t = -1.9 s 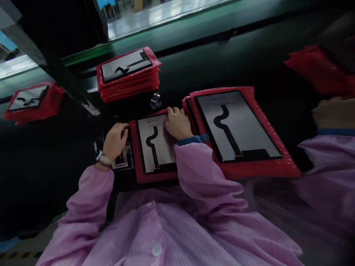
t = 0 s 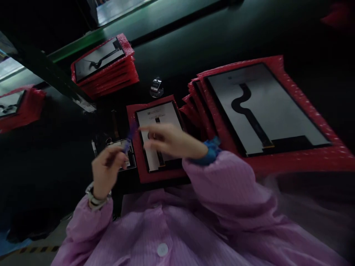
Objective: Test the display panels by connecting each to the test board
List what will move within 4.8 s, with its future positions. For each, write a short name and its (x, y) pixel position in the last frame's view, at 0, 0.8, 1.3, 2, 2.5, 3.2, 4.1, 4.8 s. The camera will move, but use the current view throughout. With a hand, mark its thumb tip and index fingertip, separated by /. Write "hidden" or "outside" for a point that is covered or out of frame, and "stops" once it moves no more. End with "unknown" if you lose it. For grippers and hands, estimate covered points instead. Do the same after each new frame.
blue pen: (130, 137) (170, 192) (182, 155) (197, 147) (201, 147) (202, 150) (189, 161) (195, 190)
left hand: (124, 151)/(121, 151) (156, 202)/(153, 209) (132, 192)/(150, 186) (146, 94)/(138, 68) (155, 91)/(152, 78) (148, 117)/(146, 105) (168, 179)/(168, 172) (172, 196)/(168, 168)
right hand: (139, 142)/(139, 135) (151, 194)/(137, 197) (172, 156)/(165, 149) (174, 140)/(169, 136) (174, 140)/(169, 136) (172, 144)/(179, 149) (170, 166)/(183, 164) (178, 173)/(162, 176)

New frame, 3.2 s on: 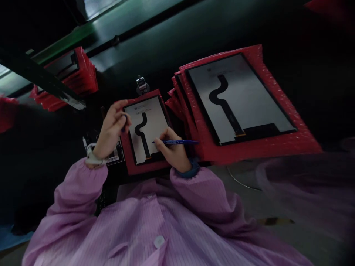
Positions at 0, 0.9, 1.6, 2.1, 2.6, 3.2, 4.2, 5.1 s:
blue pen: (176, 142) (160, 153) (156, 178) (118, 195) (106, 115) stops
orange test-board flex cable: (104, 122) (104, 122) (104, 122) (104, 122) (104, 122) (104, 122) (122, 128) (127, 134)
left hand: (128, 114)/(128, 103) (149, 171)/(152, 165) (151, 185)/(146, 160) (133, 192)/(112, 162) (115, 122)/(109, 108) (106, 124)/(89, 113) (118, 129)/(122, 127) (125, 135)/(124, 138)
right hand: (155, 139)/(162, 143) (150, 158)/(164, 156) (155, 165)/(144, 168) (110, 187)/(121, 187) (140, 119)/(139, 113) (143, 143)/(136, 119) (125, 132)/(131, 139) (128, 136)/(132, 140)

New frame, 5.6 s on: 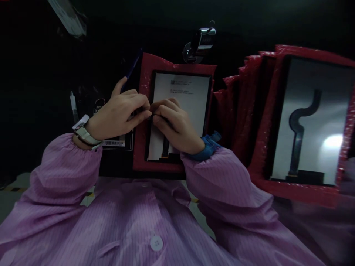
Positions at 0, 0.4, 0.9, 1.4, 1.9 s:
left hand: (150, 113)/(146, 116) (151, 110)/(148, 114) (151, 107)/(147, 98) (117, 146)/(127, 131) (116, 144)/(126, 131)
right hand: (154, 117)/(155, 125) (152, 117)/(153, 125) (153, 117)/(153, 124) (172, 107)/(158, 104) (201, 142)/(200, 128)

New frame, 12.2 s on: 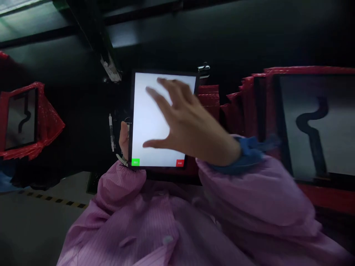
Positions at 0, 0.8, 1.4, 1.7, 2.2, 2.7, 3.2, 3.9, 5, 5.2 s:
display panel with black flex cable: (163, 119) (152, 123) (181, 127) (184, 133) (189, 133) (209, 137) (187, 131) stops
orange test-board flex cable: hidden hidden hidden hidden hidden hidden (139, 125) (152, 124) (135, 106) (135, 106)
left hand: (122, 121)/(146, 113) (136, 115)/(147, 117) (150, 139)/(156, 132) (140, 150)/(144, 140) (142, 152)/(149, 140) (154, 161)/(160, 148) (153, 161)/(159, 151) (155, 128)/(155, 126) (134, 112)/(132, 99) (133, 113)/(124, 95)
right hand: (146, 136)/(147, 90) (191, 96)/(185, 83) (198, 113)/(174, 90) (213, 119)/(179, 93) (219, 122)/(184, 93) (233, 137)/(254, 101) (210, 133)/(213, 113) (157, 129)/(156, 133) (184, 104)/(180, 107) (200, 95)/(199, 91)

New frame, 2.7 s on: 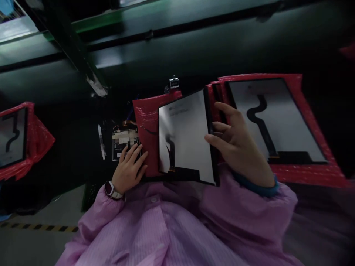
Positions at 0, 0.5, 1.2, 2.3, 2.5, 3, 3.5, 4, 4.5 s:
display panel with black flex cable: (186, 137) (171, 135) (167, 136) (167, 136) (167, 136) (171, 137) (152, 154) (72, 141) (77, 137)
red bubble-wrap sleeve: (164, 135) (164, 135) (164, 135) (164, 135) (164, 135) (168, 140) (144, 163) (71, 143) (77, 139)
orange test-board flex cable: hidden (127, 133) (138, 131) (122, 116) stops
left hand: (145, 165)/(148, 153) (143, 165)/(147, 155) (141, 134)/(141, 132) (121, 121)/(119, 111) (120, 122)/(110, 108) (161, 163)/(165, 146) (132, 172)/(131, 154) (62, 153)/(61, 149) (60, 151)/(52, 146)
right hand: (202, 134)/(211, 104) (189, 134)/(189, 116) (142, 135)/(142, 138) (164, 111)/(161, 114) (177, 103)/(176, 100) (193, 97)/(193, 98) (189, 100)/(190, 102) (168, 112)/(168, 108) (160, 119)/(160, 118)

